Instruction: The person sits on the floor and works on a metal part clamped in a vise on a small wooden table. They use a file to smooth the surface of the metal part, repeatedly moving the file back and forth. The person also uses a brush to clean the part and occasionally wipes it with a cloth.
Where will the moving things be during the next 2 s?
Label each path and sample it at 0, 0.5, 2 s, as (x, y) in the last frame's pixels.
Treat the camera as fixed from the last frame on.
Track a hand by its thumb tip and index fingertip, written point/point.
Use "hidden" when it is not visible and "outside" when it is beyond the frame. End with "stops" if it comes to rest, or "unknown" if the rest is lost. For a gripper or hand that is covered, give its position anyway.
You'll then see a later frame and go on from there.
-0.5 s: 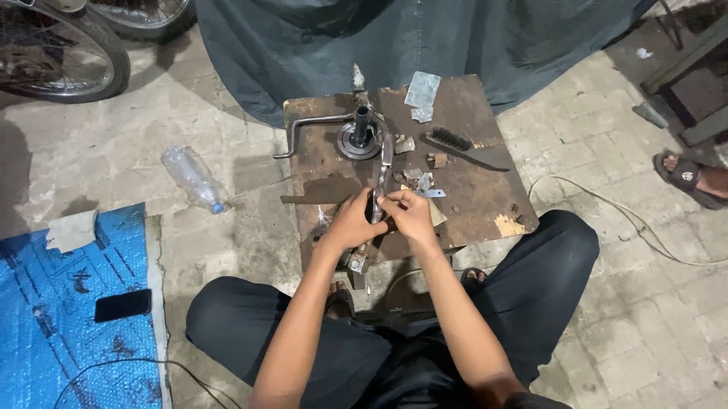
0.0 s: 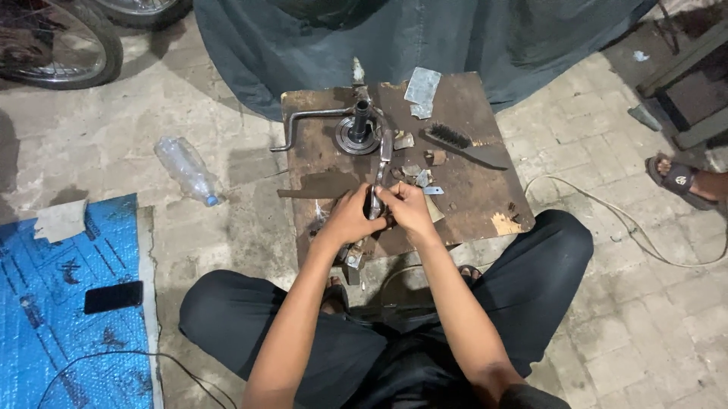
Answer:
right hand: (379, 190)/(384, 198) (379, 193)/(381, 201) (425, 201)/(424, 186)

